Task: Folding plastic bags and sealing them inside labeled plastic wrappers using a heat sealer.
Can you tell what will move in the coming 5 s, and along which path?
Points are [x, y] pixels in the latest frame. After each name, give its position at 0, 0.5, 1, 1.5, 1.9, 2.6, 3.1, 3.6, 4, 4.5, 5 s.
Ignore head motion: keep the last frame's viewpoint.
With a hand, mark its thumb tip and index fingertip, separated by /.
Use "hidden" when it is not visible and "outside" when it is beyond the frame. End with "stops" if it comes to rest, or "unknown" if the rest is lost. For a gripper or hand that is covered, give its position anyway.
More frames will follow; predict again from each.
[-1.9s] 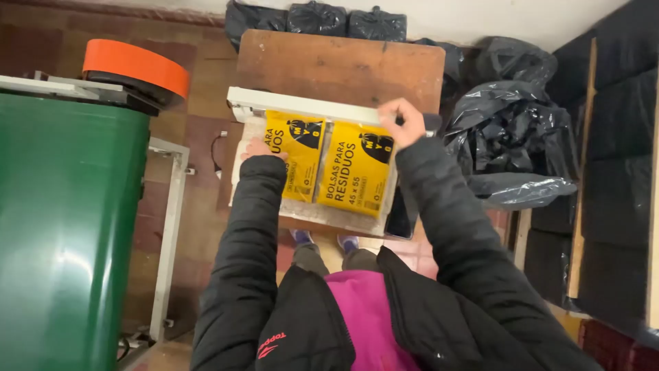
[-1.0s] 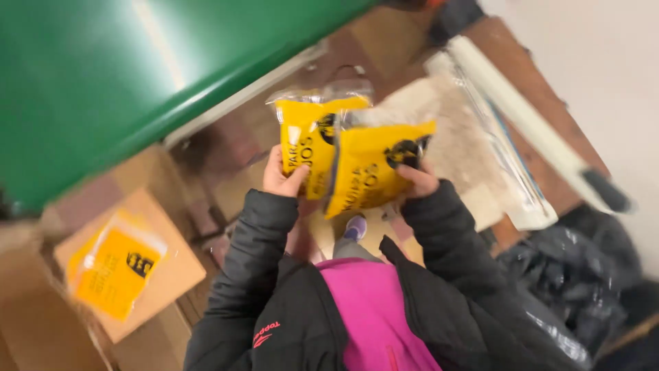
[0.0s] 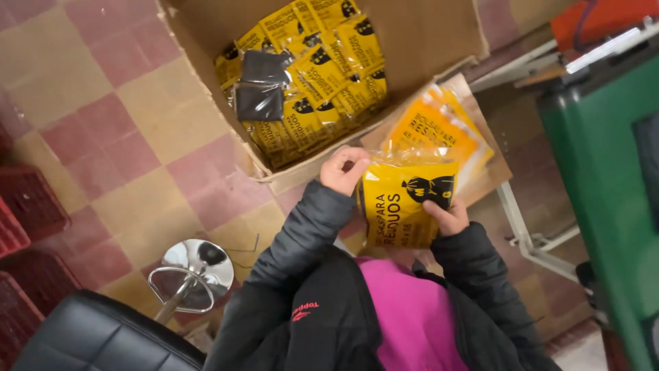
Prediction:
yellow packet of trash bags: [407, 191] [353, 107] hidden hidden hidden hidden hidden hidden hidden hidden hidden
yellow packet of trash bags: [409, 202] [358, 114] hidden hidden hidden hidden hidden hidden hidden hidden hidden
stack of black plastic bags: hidden hidden outside outside outside outside outside outside outside [622, 198] outside
stack of black plastic bags: outside outside outside outside outside outside outside outside outside outside [641, 296]
left hand: [367, 162]/[364, 157] [330, 131]/[311, 104] [392, 128]/[386, 98] [624, 229]/[655, 211] [618, 178]/[654, 165] outside outside outside [630, 181]/outside outside/[642, 169] outside
right hand: [426, 204]/[423, 189] [377, 102]/[383, 69] [537, 190]/[548, 184] outside [643, 227]/[635, 226] outside outside outside outside [628, 231]/[614, 224] outside

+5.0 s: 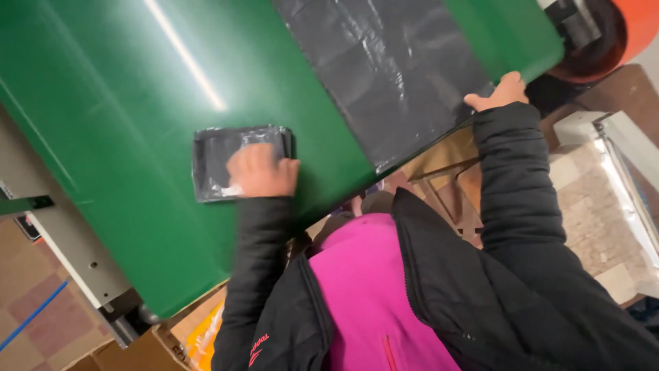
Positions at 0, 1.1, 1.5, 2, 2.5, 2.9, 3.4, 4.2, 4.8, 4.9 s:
stack of black plastic bags: [386, 62] [343, 34] [352, 30] [369, 55] [391, 65] [410, 63] [408, 65] [404, 23] [380, 85] [387, 97]
yellow printed plastic wrapper: [222, 344] [222, 344] [222, 344] [222, 344] [222, 344] [222, 344] [222, 344] [249, 334] [176, 283] [202, 197]
left hand: [287, 158]/[271, 150] [303, 47]/[296, 46] [299, 38]/[291, 39] [295, 45]/[286, 53] [401, 121]/[391, 117] [383, 25]/[368, 42] [376, 80]/[360, 72] [259, 308]/[260, 310] [204, 250]/[207, 253] [259, 170]/[253, 170]
right hand: [475, 94]/[508, 76] outside outside [450, 45]/[434, 34] [400, 127]/[386, 114] [457, 67]/[438, 58] [396, 57]/[394, 30] [399, 28]/[410, 30] [383, 85]/[379, 76] [395, 95]/[385, 79]

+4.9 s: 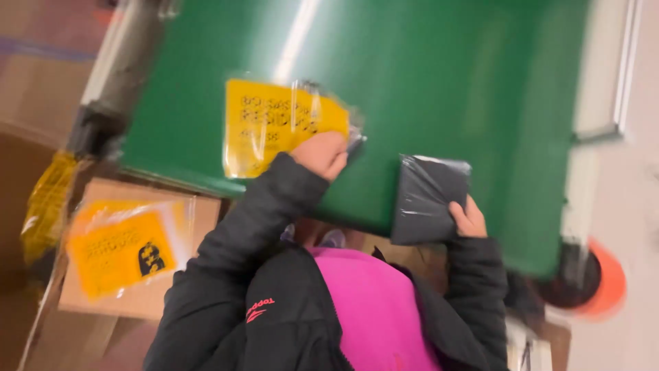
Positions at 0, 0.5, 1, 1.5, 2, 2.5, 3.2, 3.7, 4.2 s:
stack of black plastic bags: [348, 132] [348, 132] [348, 132] [348, 132] [348, 132] [317, 124] [348, 138] [344, 147] [339, 178]
stack of black plastic bags: [430, 199] [448, 241] [447, 227] [406, 215] [402, 217] hidden hidden hidden hidden
yellow printed plastic wrapper: [288, 129] [420, 120] [418, 126] [435, 126] [410, 163] [410, 141] stops
yellow printed plastic wrapper: [124, 253] [124, 253] [124, 253] [124, 253] [124, 253] [124, 253] [116, 246] [123, 253] [40, 202]
left hand: [345, 155]/[341, 151] [428, 177]/[426, 169] [427, 173]/[426, 163] [436, 192]/[450, 167] [379, 202]/[375, 196] [305, 87]/[295, 72] [172, 235]/[154, 235] [163, 237]/[164, 238] [71, 201]/[65, 202]
right hand: [454, 203]/[454, 188] [473, 249]/[473, 231] [469, 231]/[472, 216] [427, 194]/[434, 184] [437, 208]/[443, 207] [466, 183]/[477, 178] [352, 137]/[366, 128] [347, 145]/[352, 142] [354, 171]/[356, 160]

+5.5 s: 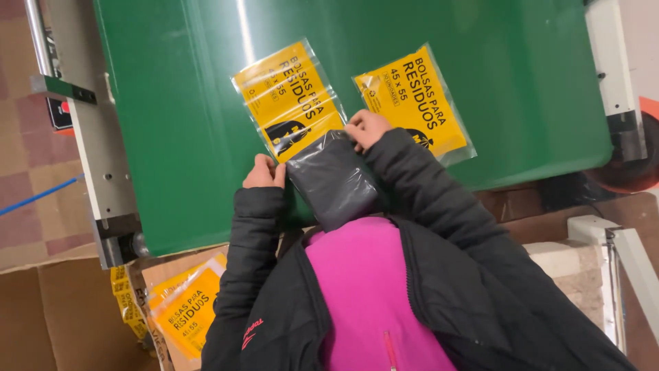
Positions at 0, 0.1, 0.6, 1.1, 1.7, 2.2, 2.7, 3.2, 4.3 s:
stack of black plastic bags: [333, 180] [333, 180] [318, 130] hidden hidden hidden hidden hidden hidden
yellow printed plastic wrapper: [414, 106] [414, 106] [414, 106] [414, 106] [467, 119] [532, 135] [603, 343] [568, 331] [621, 311]
yellow printed plastic wrapper: [289, 101] [290, 101] [311, 115] [404, 102] [420, 98] [514, 131] [576, 338] [551, 319] [589, 355]
left hand: [283, 163]/[271, 164] [284, 161]/[275, 162] [263, 139]/[257, 141] [381, 152]/[374, 150] [448, 123]/[431, 81] [471, 159]/[501, 108] [559, 310]/[578, 305] [559, 270]/[549, 269] [612, 256]/[605, 251]
right hand: [347, 126]/[353, 124] [344, 127]/[348, 132] [363, 107]/[365, 110] [458, 120]/[459, 122] [461, 140]/[465, 143] [524, 159]/[534, 140] outside [576, 348]/[577, 348] outside

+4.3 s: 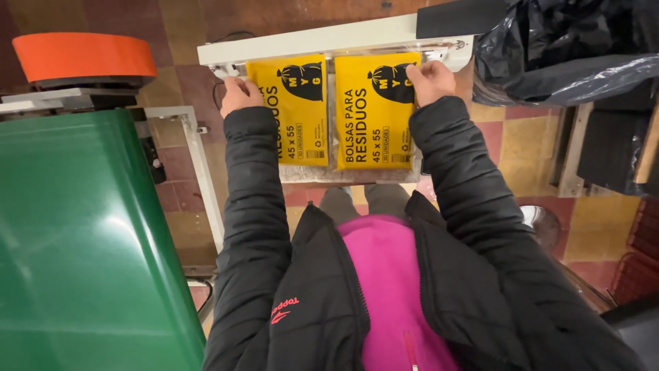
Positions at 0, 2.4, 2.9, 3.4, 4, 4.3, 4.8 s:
white heat sealer arm: [345, 36] hidden hidden [366, 51] [313, 52] [334, 33] [310, 59]
yellow printed plastic wrapper: [290, 110] [324, 158] [324, 158] [324, 158] [272, 127] [246, 151] [263, 133]
yellow printed plastic wrapper: [376, 110] [364, 125] stops
left hand: [248, 79]/[244, 85] [455, 124]/[426, 108] [456, 123]/[422, 110] [395, 160]/[366, 151] [274, 115]/[244, 111] [266, 121]/[233, 115] [275, 126]/[246, 113]

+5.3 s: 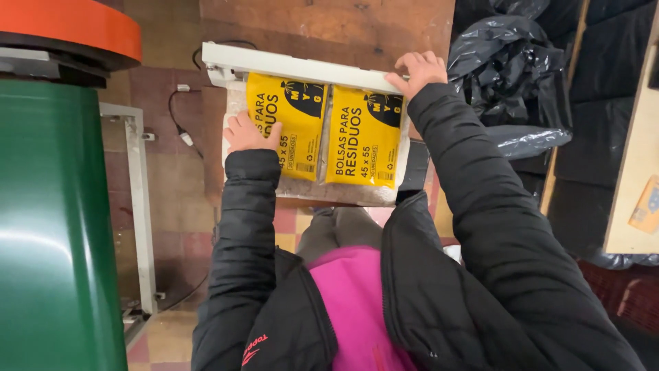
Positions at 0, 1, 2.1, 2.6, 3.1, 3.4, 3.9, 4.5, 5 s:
white heat sealer arm: [319, 72] [322, 35] stops
yellow printed plastic wrapper: [285, 126] [291, 126] outside outside outside hidden hidden hidden hidden
yellow printed plastic wrapper: [364, 136] [361, 130] outside outside outside hidden hidden hidden hidden
left hand: [279, 128]/[248, 112] [277, 122]/[258, 113] outside outside outside outside outside outside outside
right hand: [388, 77]/[399, 67] [391, 126]/[402, 119] outside outside outside outside outside outside outside

